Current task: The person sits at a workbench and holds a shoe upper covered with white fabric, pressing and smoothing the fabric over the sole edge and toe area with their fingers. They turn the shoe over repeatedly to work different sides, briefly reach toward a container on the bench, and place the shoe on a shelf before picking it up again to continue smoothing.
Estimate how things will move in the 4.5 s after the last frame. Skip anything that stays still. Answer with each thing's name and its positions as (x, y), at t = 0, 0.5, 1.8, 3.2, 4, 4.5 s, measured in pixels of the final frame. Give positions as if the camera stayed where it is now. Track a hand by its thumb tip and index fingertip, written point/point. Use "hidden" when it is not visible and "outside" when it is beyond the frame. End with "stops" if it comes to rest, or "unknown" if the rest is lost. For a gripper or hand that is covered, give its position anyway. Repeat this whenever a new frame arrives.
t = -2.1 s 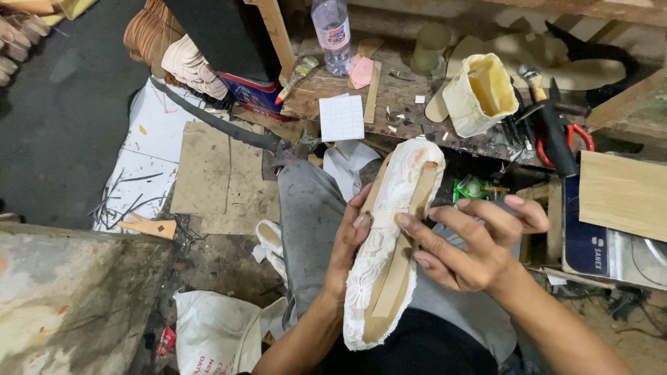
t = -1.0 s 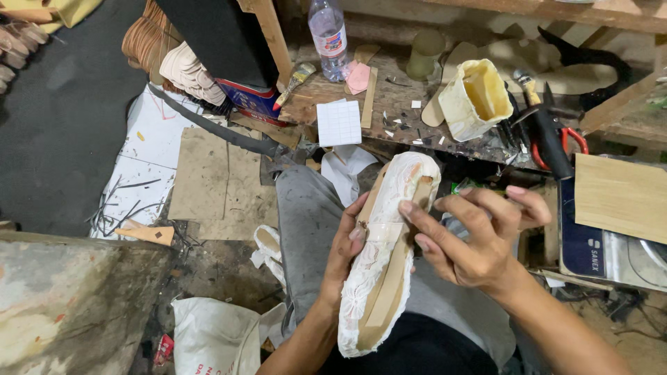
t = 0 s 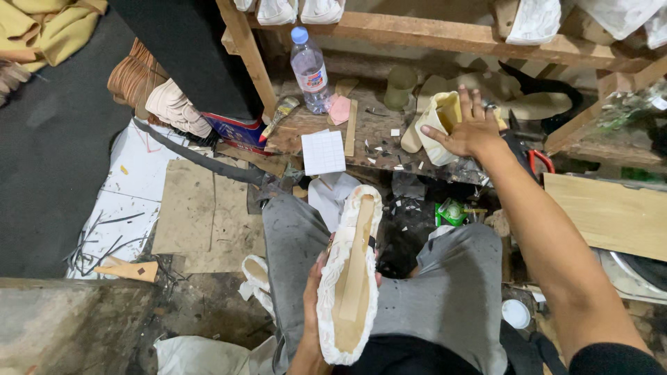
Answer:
shoe with white fabric-wrapped sole edge: (349, 275) (371, 246) (383, 256) stops
left hand: (317, 257)/(344, 235) (337, 237)/(356, 202) (356, 257)/(365, 213) (357, 247)/(365, 215) (354, 248)/(360, 217) (350, 258)/(360, 218)
right hand: (421, 124)/(439, 104) (468, 211)/(434, 199) (414, 296)/(392, 251) (397, 323)/(381, 280) (397, 296)/(381, 268) (402, 279)/(386, 256)

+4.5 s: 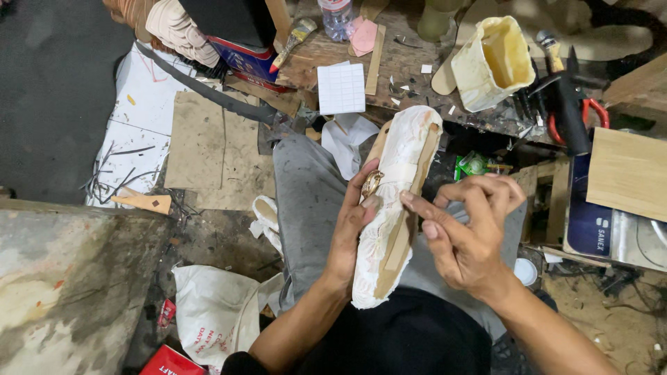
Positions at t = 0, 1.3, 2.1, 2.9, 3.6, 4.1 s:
shoe with white fabric-wrapped sole edge: (396, 207) (397, 211) (349, 202) (396, 186) (397, 199) (399, 202)
left hand: (363, 205)/(378, 162) (364, 209)/(381, 167) (309, 192)/(354, 169) (367, 178)/(375, 143) (369, 187)/(383, 149) (372, 187)/(388, 155)
right hand: (420, 232)/(403, 205) (424, 229)/(405, 204) (502, 27)/(525, 37) (435, 273)/(396, 217) (410, 289)/(387, 234) (402, 298)/(385, 252)

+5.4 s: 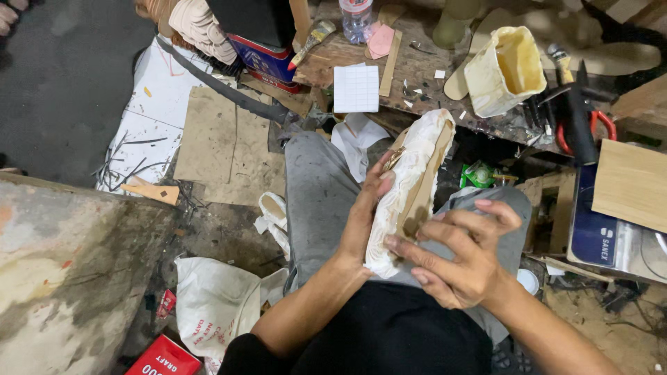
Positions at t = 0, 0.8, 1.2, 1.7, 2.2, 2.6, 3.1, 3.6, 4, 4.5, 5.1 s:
shoe with white fabric-wrapped sole edge: (407, 194) (413, 194) (426, 196) (412, 173) (369, 181) (388, 171) (433, 169) (431, 176) (428, 177) stops
left hand: (385, 175)/(398, 150) (390, 194)/(397, 147) (373, 175)/(426, 148) (413, 219)/(388, 158) (390, 209)/(337, 154) (409, 199)/(365, 154) (447, 202)/(418, 162) (447, 206)/(416, 166) (445, 209)/(416, 163) (442, 210)/(414, 163) (445, 214)/(418, 163)
right hand: (414, 271)/(397, 240) (450, 195)/(432, 173) (616, 144)/(589, 86) (601, 165)/(551, 127) (501, 48)/(510, 60) (524, 60)/(528, 82) (488, 236)/(439, 171) (488, 240)/(439, 191) (486, 230)/(440, 184) (472, 244)/(428, 199) (476, 239)/(430, 189)

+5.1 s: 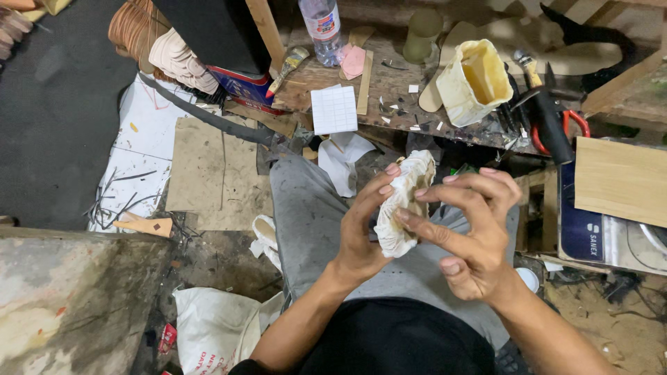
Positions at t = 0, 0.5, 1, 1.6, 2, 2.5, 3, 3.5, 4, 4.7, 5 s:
shoe with white fabric-wrapped sole edge: (403, 204) (406, 211) (407, 216) (408, 218) (406, 220) (409, 222) (409, 233) (410, 245) stops
left hand: (424, 233)/(389, 189) (423, 248)/(394, 187) (424, 251)/(397, 186) (420, 256)/(398, 186) (419, 259)/(397, 185) (419, 264)/(402, 185) (414, 270)/(405, 188) (410, 275)/(407, 203) (406, 279)/(411, 213) (405, 276)/(408, 213) (407, 280)/(410, 206)
right hand: (445, 264)/(402, 215) (427, 269)/(405, 222) (430, 268)/(400, 218) (428, 265)/(406, 214) (417, 272)/(401, 232) (420, 262)/(405, 218) (422, 258)/(406, 218) (424, 256)/(402, 220) (427, 259)/(401, 209) (414, 262)/(407, 221) (431, 258)/(409, 214)

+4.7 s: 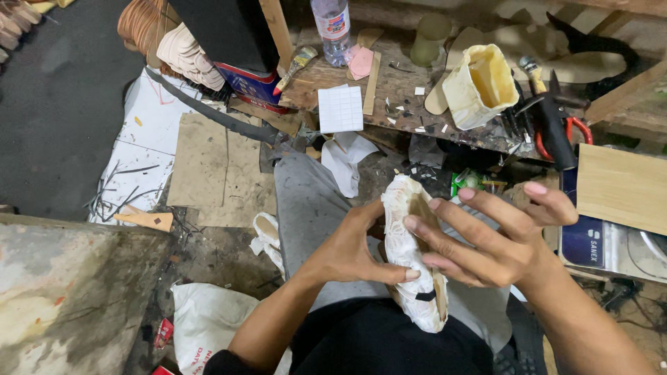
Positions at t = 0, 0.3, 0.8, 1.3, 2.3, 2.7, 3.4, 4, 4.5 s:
shoe with white fabric-wrapped sole edge: (414, 253) (415, 249) (414, 244) (385, 226) (375, 245) (378, 239) (355, 247) (381, 241) (392, 253)
left hand: (410, 274)/(414, 213) (411, 278)/(416, 205) (413, 276)/(414, 193) (358, 241)/(384, 173) (341, 260)/(363, 198) (346, 253)/(385, 196) (332, 231)/(337, 199) (371, 246)/(366, 200) (380, 264)/(377, 209)
right hand: (420, 260)/(414, 219) (439, 256)/(416, 212) (450, 222)/(424, 196) (552, 233)/(503, 196) (485, 227)/(471, 148) (472, 263)/(464, 176) (471, 67)/(478, 75) (529, 205)/(458, 160) (487, 250)/(418, 175)

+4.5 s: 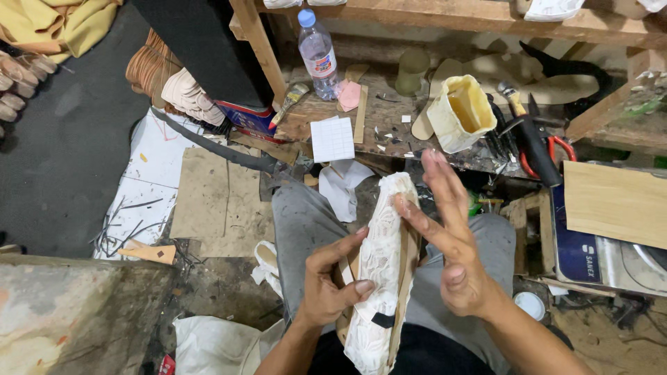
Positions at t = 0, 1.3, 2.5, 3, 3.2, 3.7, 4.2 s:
shoe with white fabric-wrapped sole edge: (381, 275) (379, 285) (375, 287) (375, 286) (374, 287) (358, 268) (349, 245)
left hand: (370, 286)/(366, 233) (364, 285)/(364, 235) (359, 278)/(369, 229) (359, 277)/(369, 230) (359, 279)/(368, 231) (327, 249)/(351, 218) (359, 266)/(331, 213)
right hand: (458, 268)/(397, 200) (429, 275)/(410, 213) (418, 302)/(398, 257) (421, 296)/(395, 262) (421, 271)/(400, 239) (497, 159)/(467, 154) (435, 108)/(458, 94)

